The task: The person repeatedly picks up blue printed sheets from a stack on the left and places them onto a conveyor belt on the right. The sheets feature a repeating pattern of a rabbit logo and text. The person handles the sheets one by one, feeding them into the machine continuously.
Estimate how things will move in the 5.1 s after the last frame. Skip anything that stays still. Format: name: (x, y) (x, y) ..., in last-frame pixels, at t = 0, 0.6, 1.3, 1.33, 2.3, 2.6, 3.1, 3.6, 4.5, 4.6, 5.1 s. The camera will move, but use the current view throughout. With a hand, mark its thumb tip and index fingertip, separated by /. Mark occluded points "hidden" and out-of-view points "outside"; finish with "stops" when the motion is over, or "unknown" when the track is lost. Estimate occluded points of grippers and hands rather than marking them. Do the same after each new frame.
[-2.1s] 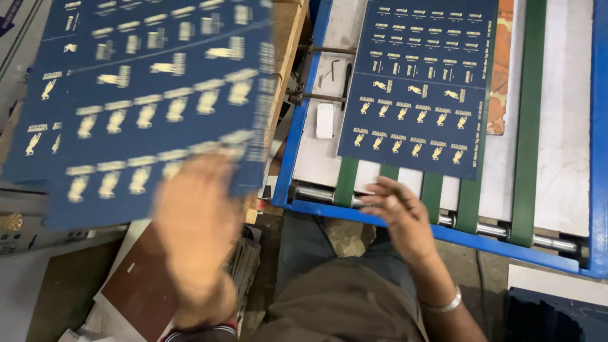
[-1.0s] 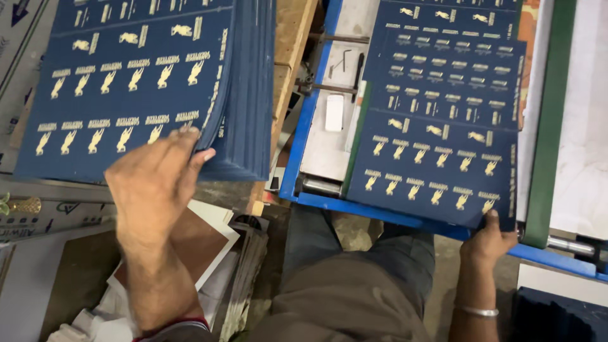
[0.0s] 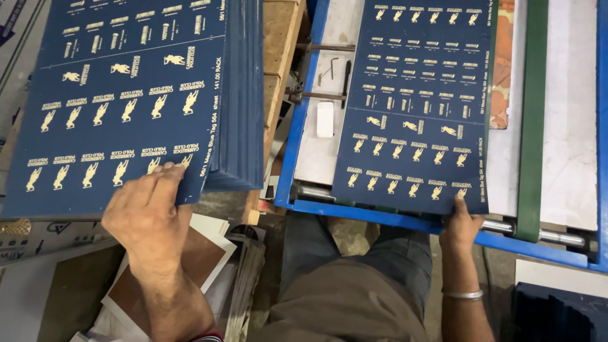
blue printed sheet: (414, 122) (437, 25) (437, 25) (437, 25) (437, 25) (437, 25) hidden hidden hidden hidden hidden
blue printed sheet: (123, 76) (124, 94) (368, 100) (382, 100) (411, 148) (419, 129) outside stops
blue printed sheet: hidden (94, 75) (94, 75) (94, 75) (122, 66) (122, 62) (128, 66) (146, 57) (428, 126) (427, 132) (415, 154)
blue printed sheet: hidden hidden hidden hidden hidden hidden hidden hidden (154, 49) (157, 51) (132, 62)
left hand: (178, 180)/(180, 169) (193, 186)/(193, 168) (207, 178)/(171, 140) (206, 178)/(171, 141) (187, 186)/(185, 159) (188, 184)/(186, 156) (168, 190)/(161, 169) (206, 190)/(193, 155) (177, 178)/(177, 148) (179, 180)/(170, 144) (167, 182)/(174, 149)
right hand: (459, 197)/(468, 199) (379, 202)/(368, 185) (453, 176)/(464, 171) (459, 176)/(469, 173) (453, 237)/(458, 229) (456, 204)/(469, 197) (446, 204)/(441, 199) (363, 197)/(354, 174) (477, 194)/(487, 185) (475, 213)/(484, 205) (465, 243)/(471, 234)

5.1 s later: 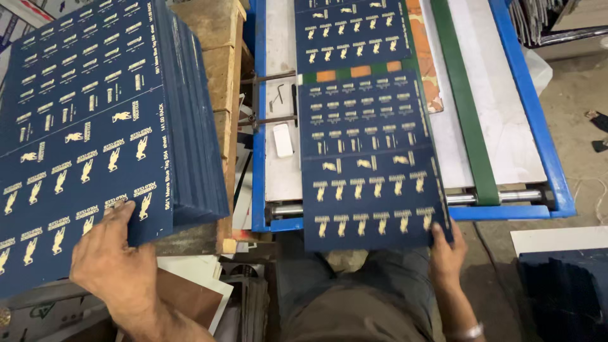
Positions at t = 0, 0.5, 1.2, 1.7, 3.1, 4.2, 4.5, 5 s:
blue printed sheet: (369, 157) (359, 120) (359, 31) (359, 31) (359, 31) hidden hidden hidden
blue printed sheet: (76, 138) (83, 131) (102, 128) (280, 116) (364, 125) (329, 28) stops
blue printed sheet: hidden hidden hidden (99, 109) (78, 132) (102, 148) (197, 140) (368, 116)
blue printed sheet: hidden hidden hidden hidden hidden outside outside (68, 139)
left hand: (131, 239)/(132, 206) (141, 234)/(134, 205) (178, 230)/(156, 187) (193, 235)/(186, 217) (159, 233)/(145, 220) (185, 239)/(181, 225) (290, 265)/(268, 226) (165, 231)/(146, 207)
right hand: (435, 226)/(439, 216) (403, 178)/(402, 180) (320, 206)/(309, 189) (368, 169)/(366, 166) (414, 186)/(422, 180) (339, 193)/(327, 181) (331, 183)/(327, 174) (437, 171)/(438, 163)

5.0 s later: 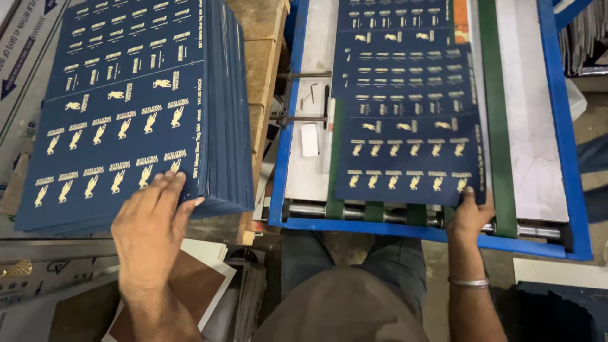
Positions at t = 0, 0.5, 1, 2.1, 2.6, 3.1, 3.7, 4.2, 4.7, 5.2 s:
blue printed sheet: (407, 122) (394, 161) (400, 121) (397, 13) (397, 13) (397, 13) (397, 13) (397, 13) hidden hidden
blue printed sheet: (119, 95) (126, 99) (130, 101) (265, 117) (405, 120) (395, 153) (399, 118) (404, 75) stops
blue printed sheet: hidden hidden hidden (97, 100) (114, 89) (127, 89) (131, 96) (123, 102) (205, 114) (369, 106)
blue printed sheet: hidden hidden hidden hidden hidden hidden hidden hidden (72, 120) (119, 88)
left hand: (193, 202)/(179, 175) (186, 208)/(175, 182) (178, 207)/(179, 181) (271, 249)/(243, 204) (181, 180)/(172, 169) (194, 191)/(183, 185) (197, 209)/(191, 195) (159, 208)/(158, 190) (292, 222)/(288, 193) (203, 202)/(180, 174)
right hand: (466, 189)/(470, 182) (451, 238)/(454, 229) (443, 187)/(447, 184) (385, 177)/(383, 165) (470, 186)/(473, 178) (452, 242)/(457, 231) (449, 191)/(450, 186) (424, 198)/(420, 193) (311, 214)/(298, 191) (438, 172)/(446, 174)

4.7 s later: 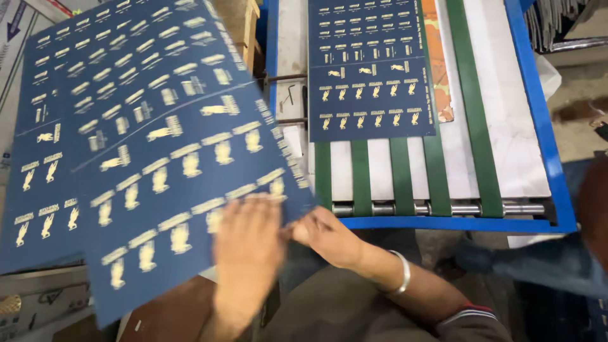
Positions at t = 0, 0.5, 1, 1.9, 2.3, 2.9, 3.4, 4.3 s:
blue printed sheet: (171, 133) (343, 108) (372, 149) (364, 106) (345, 71) stops
blue printed sheet: (43, 152) (89, 115) (92, 123) (96, 123) (83, 127) (239, 122) (382, 117) (370, 130)
blue printed sheet: hidden hidden hidden hidden (165, 177) (165, 177) (95, 121) (101, 123)
left hand: (280, 230)/(272, 201) (188, 220)/(161, 195) (167, 221)/(164, 205) (169, 230)/(165, 210) (121, 223)/(111, 204) (243, 245)/(216, 211) (168, 224)/(164, 194) (169, 216)/(161, 201)
right hand: (297, 220)/(284, 198) (421, 165)/(429, 166) (446, 215)/(452, 209) (423, 174)/(421, 174) (402, 184)/(397, 180) (371, 173)/(368, 163) (442, 179)/(449, 170) (429, 191)/(431, 185)

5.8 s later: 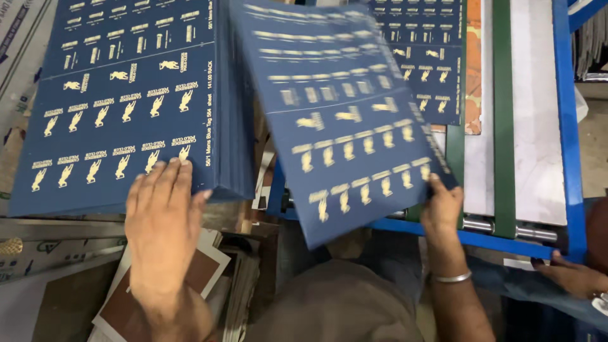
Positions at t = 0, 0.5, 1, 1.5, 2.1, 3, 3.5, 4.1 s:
blue printed sheet: (347, 114) (403, 151) (396, 147) (389, 117) (402, 38) stops
blue printed sheet: (122, 76) (125, 82) (126, 85) (99, 92) (185, 105) (417, 133) (394, 165) (404, 122)
blue printed sheet: hidden hidden hidden hidden (39, 130) (117, 110) (134, 87) (140, 88)
left hand: (209, 193)/(187, 165) (186, 196)/(188, 175) (185, 199)/(184, 183) (179, 205)/(177, 182) (294, 211)/(293, 180) (205, 163)/(194, 149) (201, 195)/(196, 166) (202, 196)/(201, 169)
right hand: (434, 175)/(438, 173) (455, 228)/(459, 224) (443, 224)/(444, 219) (432, 196)/(430, 194) (356, 221)/(338, 196) (473, 201)/(481, 193) (446, 243)/(449, 234) (448, 189)/(450, 185)

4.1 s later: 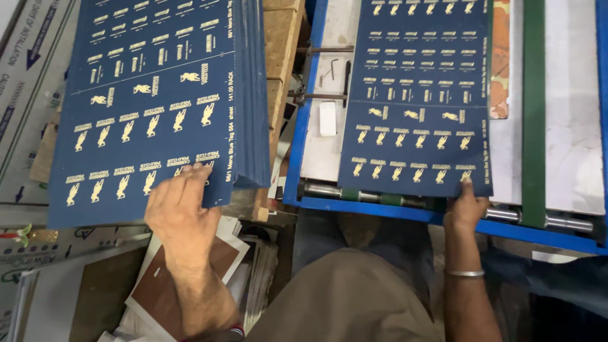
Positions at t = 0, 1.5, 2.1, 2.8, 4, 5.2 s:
blue printed sheet: (418, 109) (413, 21) (413, 21) (413, 21) hidden hidden
blue printed sheet: (144, 87) (428, 116) (408, 153) (413, 107) (393, 26) (393, 26)
blue printed sheet: hidden (126, 100) (138, 77) (141, 83) (291, 104) (408, 135)
blue printed sheet: hidden hidden hidden hidden (90, 96) (136, 93)
left hand: (210, 193)/(208, 166) (346, 270)/(369, 273) (198, 188)/(194, 165) (194, 197)/(195, 179) (289, 249)/(272, 210) (194, 202)/(197, 182)
right hand: (466, 179)/(469, 174) (482, 194)/(495, 185) (461, 236)/(467, 227) (456, 180)/(457, 176) (416, 174)/(419, 158) (460, 213)/(462, 207)

